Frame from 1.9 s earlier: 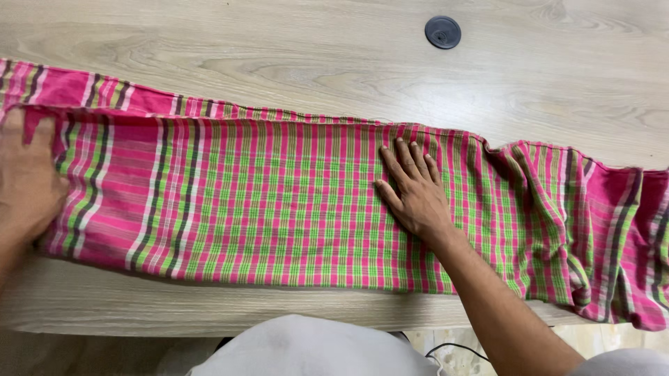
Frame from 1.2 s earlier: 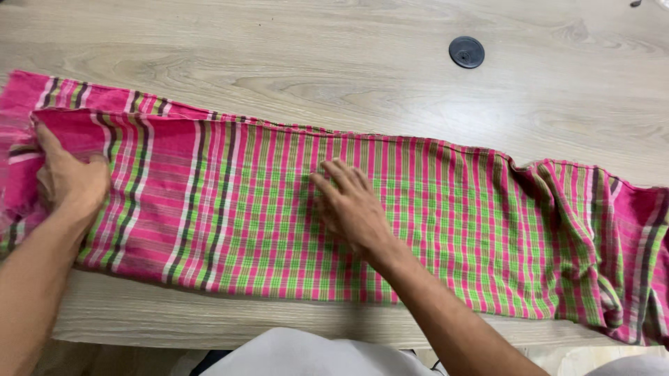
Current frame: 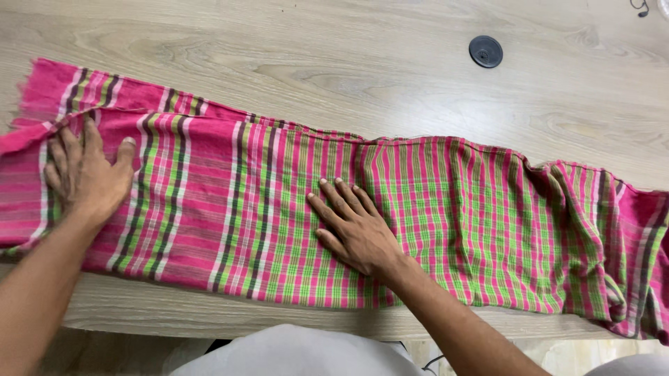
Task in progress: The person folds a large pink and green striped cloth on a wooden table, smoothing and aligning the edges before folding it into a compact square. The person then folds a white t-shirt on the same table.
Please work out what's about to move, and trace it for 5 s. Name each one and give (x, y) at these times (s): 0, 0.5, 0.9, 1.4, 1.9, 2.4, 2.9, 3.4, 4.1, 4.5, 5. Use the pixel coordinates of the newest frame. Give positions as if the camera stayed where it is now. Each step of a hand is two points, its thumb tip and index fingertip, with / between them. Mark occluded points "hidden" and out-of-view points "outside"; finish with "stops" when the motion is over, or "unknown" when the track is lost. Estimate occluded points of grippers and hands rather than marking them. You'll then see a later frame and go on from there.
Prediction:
pink and green striped cloth: (382, 214) (384, 220) (400, 223) (370, 237) (353, 234) (351, 235) (349, 233) (344, 239) (362, 243) (361, 240) (331, 249)
left hand: (129, 144)/(81, 116) (122, 150)/(86, 120) (54, 151)/(46, 136) (44, 132)/(16, 104) (32, 136)/(33, 135) (6, 159)/(10, 154) outside (4, 100)/(3, 91) (25, 115)/(14, 117) outside (107, 148)/(97, 128)
right hand: (317, 231)/(311, 194) (331, 219)/(326, 185) (337, 218)/(334, 184) (338, 233)/(332, 198) (264, 201)/(271, 165) (263, 205)/(267, 169) (241, 171)/(248, 143) (197, 153)/(206, 146) (241, 148)/(246, 130) (270, 190)/(292, 152) (335, 184)/(357, 152)

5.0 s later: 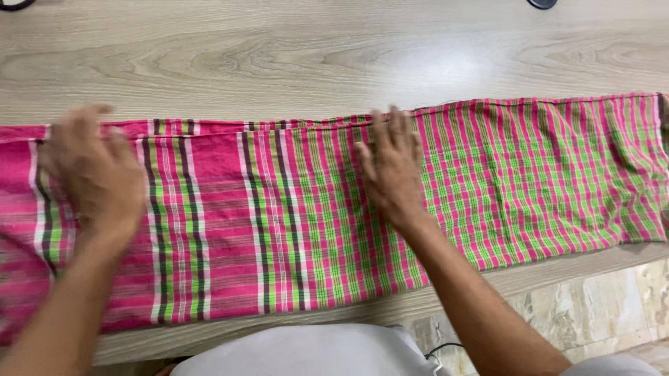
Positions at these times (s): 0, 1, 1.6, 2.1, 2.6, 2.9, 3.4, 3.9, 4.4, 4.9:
pink and green striped cloth: (366, 209) (339, 199) (356, 199) (365, 193) (390, 197) (388, 196) (398, 195) (400, 194) (403, 191) (403, 189)
left hand: (119, 131)/(102, 110) (105, 165)/(66, 143) (247, 182)/(225, 143) (294, 173)/(270, 137) (268, 160)/(245, 131) (334, 179)/(312, 138) (311, 172)/(286, 132) (330, 147)/(305, 116) (376, 172)/(367, 128) (372, 173)/(366, 130)
right hand: (361, 144)/(380, 107) (347, 164)/(370, 128) (407, 164)/(436, 141) (481, 144)/(509, 123) (484, 155)/(505, 131) (519, 155)/(549, 137) (552, 158)/(576, 142) (543, 157)/(571, 137) (529, 151)/(554, 125) (502, 137)/(531, 106)

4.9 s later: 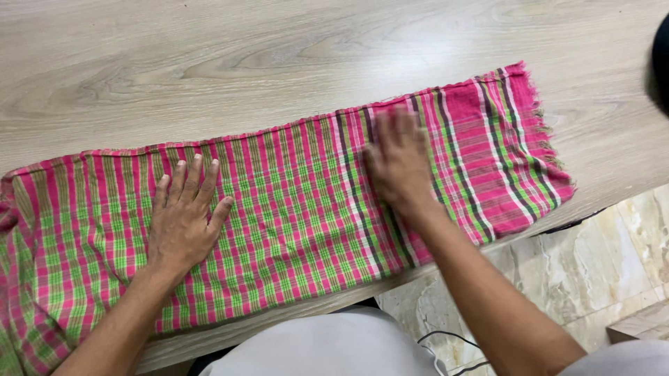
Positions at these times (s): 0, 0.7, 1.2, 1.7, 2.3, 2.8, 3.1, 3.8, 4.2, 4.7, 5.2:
pink and green striped cloth: (261, 217) (255, 220) (266, 218) (275, 209) (269, 210) (300, 207) (334, 189) (356, 168) (347, 175) (346, 195) (346, 202)
left hand: (231, 205)/(215, 162) (229, 204)/(213, 162) (271, 179)/(251, 141) (278, 188)/(262, 146) (280, 184)/(265, 144) (358, 184)/(345, 149) (449, 200)/(441, 164) (446, 196)/(434, 157) (426, 177)/(410, 157) (419, 135)/(410, 108) (420, 150)/(409, 115)
right hand: (365, 141)/(386, 102) (358, 156)/(368, 117) (338, 157)/(344, 117) (424, 121)/(447, 88) (421, 178)/(434, 141) (566, 157)/(565, 154) (537, 150)/(539, 148) (530, 129)/(531, 129) (497, 128)/(493, 115) (429, 133)/(426, 100) (468, 101)/(478, 66)

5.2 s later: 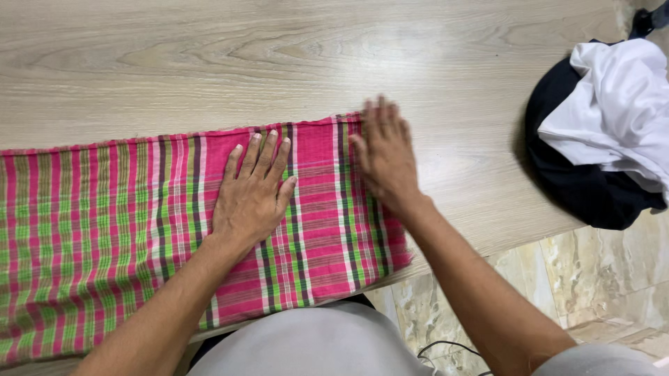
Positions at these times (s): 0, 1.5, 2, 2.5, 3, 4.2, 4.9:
pink and green striped cloth: (188, 230) (197, 207) (188, 217) (196, 215) (204, 206) (58, 229) (58, 229)
left hand: (293, 181)/(285, 142) (386, 250)/(366, 205) (279, 216)/(251, 180) (298, 226)/(269, 187) (290, 215)/(265, 176) outside outside
right hand: (352, 134)/(371, 97) (382, 155)/(391, 116) (357, 186)/(361, 146) (352, 197)/(358, 156) (359, 196)/(372, 156) outside outside

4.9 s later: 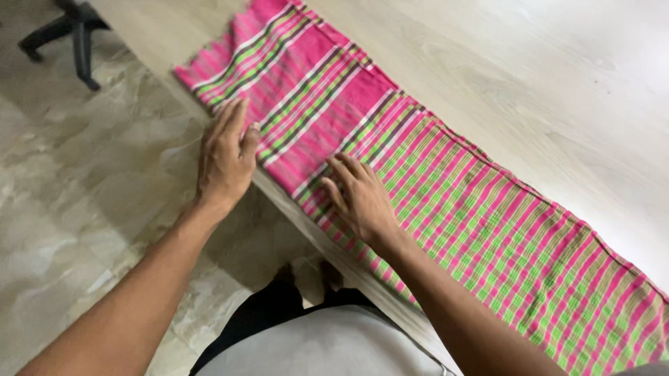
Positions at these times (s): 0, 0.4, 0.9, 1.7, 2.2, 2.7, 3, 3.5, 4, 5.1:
pink and green striped cloth: (470, 219) (470, 219) (388, 245) (374, 242) (379, 243) (384, 237) (401, 241) (400, 237) (411, 221) (442, 271)
left hand: (253, 124)/(241, 97) (216, 46)/(218, 25) (272, 72)/(280, 63) (273, 56)/(277, 54) (277, 62)/(275, 57) (267, 35)/(268, 18) (307, 148)/(324, 120) (305, 146)/(321, 117) (314, 173)/(332, 140) (267, 175)/(254, 157)
right hand: (324, 182)/(332, 155) (311, 93)/(322, 74) (323, 110)/(329, 107) (312, 106)/(322, 104) (336, 110)/(344, 103) (331, 153)/(370, 146) (340, 163)/(381, 155) (405, 216)/(451, 218) (412, 240)/(458, 240) (243, 216)/(280, 184)

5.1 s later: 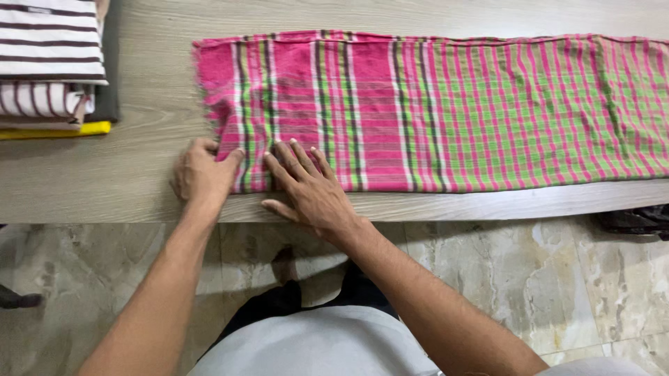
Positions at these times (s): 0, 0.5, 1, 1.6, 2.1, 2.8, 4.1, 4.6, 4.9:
pink and green striped cloth: (455, 115) (464, 122) (462, 133) (484, 114) (443, 103) (432, 93) (505, 98) (504, 85) (491, 88)
left hand: (242, 159)/(214, 152) (267, 162)/(267, 165) (253, 157)/(259, 167) (246, 87)/(251, 99) (237, 1)/(235, 3) outside (457, 23)/outside (344, 106)/(322, 73) (294, 127)/(262, 93)
right hand: (263, 203)/(269, 152) (261, 213)/(269, 168) (271, 185)/(275, 176) (282, 139)/(277, 145) (310, 92)/(299, 103) (384, 118)/(373, 120) (487, 153)/(479, 157) (370, 112)/(394, 71) (398, 129)/(427, 95)

